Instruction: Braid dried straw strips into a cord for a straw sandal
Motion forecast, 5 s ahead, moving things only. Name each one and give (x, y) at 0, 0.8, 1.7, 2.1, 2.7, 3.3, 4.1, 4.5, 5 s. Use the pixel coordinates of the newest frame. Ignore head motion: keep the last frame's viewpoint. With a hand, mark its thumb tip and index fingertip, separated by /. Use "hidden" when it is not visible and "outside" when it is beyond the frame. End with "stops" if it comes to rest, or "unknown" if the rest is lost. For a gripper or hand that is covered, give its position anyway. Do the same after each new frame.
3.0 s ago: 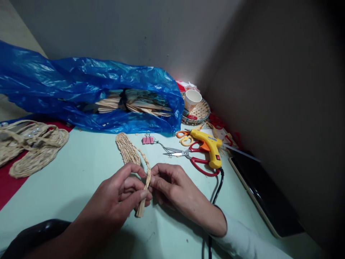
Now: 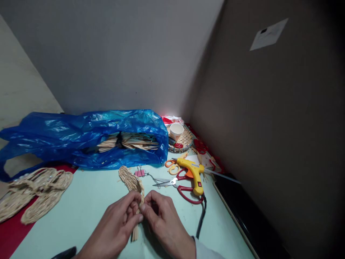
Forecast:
braided straw cord with coiled sandal sole: (140, 189) (137, 186) (144, 189) (147, 187) (147, 187) (144, 191) stops
wide dried husk leaf: hidden hidden hidden hidden hidden (134, 143) (139, 136) (148, 151) (151, 166)
left hand: (143, 213)/(143, 210) (144, 199)/(138, 197) (144, 199)/(138, 207) (145, 202)/(140, 209) (142, 199)/(138, 201) (125, 155)/(130, 160) (136, 144)/(134, 139) (133, 141)/(132, 137) (135, 155)/(134, 159)
right hand: (141, 205)/(144, 214) (141, 206)/(138, 203) (138, 210)/(142, 209) (139, 209)/(145, 211) (134, 215)/(142, 204) (137, 147)/(137, 140) (152, 136)/(155, 143) (159, 153)/(167, 163) (166, 170)/(171, 177)

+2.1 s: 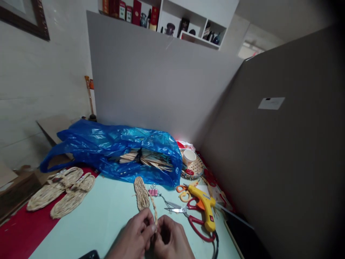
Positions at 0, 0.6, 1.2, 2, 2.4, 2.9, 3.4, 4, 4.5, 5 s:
wide dried husk leaf: hidden hidden (151, 160) (162, 156) (170, 171) (172, 187) (165, 200) (169, 193) (167, 235) (167, 242)
left hand: (161, 222)/(153, 230) (156, 219)/(152, 220) (147, 170)/(149, 176) (151, 161)/(150, 156) (153, 159)/(151, 154) (163, 173)/(159, 176) (158, 187)/(148, 203) (164, 199)/(165, 206) (173, 208)/(168, 224) (175, 216)/(170, 222)
right hand: (150, 230)/(155, 234) (150, 234)/(156, 224) (153, 165)/(154, 158) (173, 158)/(174, 165) (181, 176)/(185, 186) (185, 194)/(186, 202) (176, 208)/(178, 216) (183, 203)/(182, 221) (180, 211)/(176, 226) (178, 215)/(177, 219)

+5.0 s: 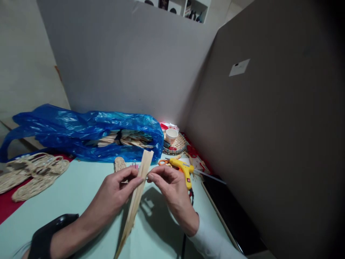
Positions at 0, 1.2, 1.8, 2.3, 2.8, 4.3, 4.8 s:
wide dried husk leaf: (136, 198) (137, 192) (134, 199) (130, 197) (132, 203) (136, 184) (150, 188)
left hand: (146, 176)/(143, 184) (147, 178)/(143, 182) (144, 177)/(142, 188) (145, 176)/(140, 181) (143, 177)/(145, 177) (138, 170)/(137, 174) (148, 177)/(146, 182)
right hand: (147, 174)/(147, 179) (148, 178)/(156, 196) (143, 179)/(145, 184) (139, 182)/(138, 183) (148, 174)/(144, 175) (140, 190)/(145, 194) (145, 177)/(144, 178)

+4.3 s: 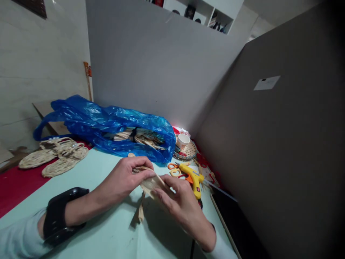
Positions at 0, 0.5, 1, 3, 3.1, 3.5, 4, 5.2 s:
wide dried husk leaf: (151, 183) (163, 190) (160, 189) (161, 191) (161, 192) (160, 187) (161, 185) (138, 165)
left hand: (156, 170)/(153, 173) (163, 178)/(160, 182) (162, 181)/(164, 181) unknown
right hand: (155, 189)/(158, 194) (162, 177)/(159, 178) (159, 178)/(160, 183) (165, 175)/(167, 180) (164, 175)/(167, 181) (163, 176)/(166, 179) (164, 175)/(164, 178) (306, 198)/(310, 197)

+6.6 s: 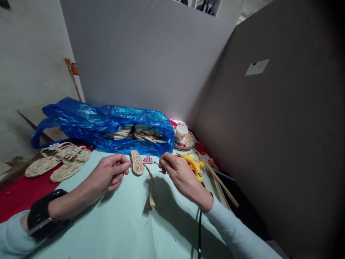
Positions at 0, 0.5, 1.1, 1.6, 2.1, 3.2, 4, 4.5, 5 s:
narrow dried straw strip: hidden hidden hidden hidden (145, 137) (146, 136) (183, 157) (184, 218) (179, 214)
left hand: (136, 164)/(128, 169) (130, 168)/(128, 177) (147, 168)/(143, 178) (143, 146)/(140, 157) (140, 136)/(143, 139) (146, 134)/(148, 136) (152, 184)/(145, 189) (155, 187)/(150, 191) (158, 186)/(152, 185)
right hand: (161, 160)/(162, 171) (133, 166)/(131, 176) (148, 170)/(152, 178) (155, 142)/(156, 149) (146, 140)/(148, 138) (154, 132)/(157, 140) (189, 137)/(187, 143) (155, 182)/(159, 188) (158, 192)/(155, 191)

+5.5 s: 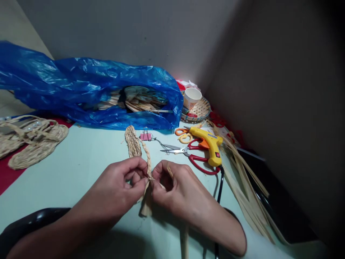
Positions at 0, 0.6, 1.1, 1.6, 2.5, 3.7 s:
braided straw cord with coiled sandal sole: (147, 157) (149, 153) (151, 152) stops
narrow dried straw strip: (184, 224) (198, 209) (202, 224) (169, 196) (187, 230) hidden
left hand: (152, 180)/(148, 178) (153, 169)/(148, 171) (154, 170)/(148, 170) (152, 163)/(146, 166) (156, 170)/(152, 165) (156, 169)/(151, 172)
right hand: (154, 184)/(155, 185) (164, 163)/(165, 172) (166, 167)/(168, 190) (146, 191)/(145, 208) (152, 171)/(153, 185) (153, 193)/(146, 193)

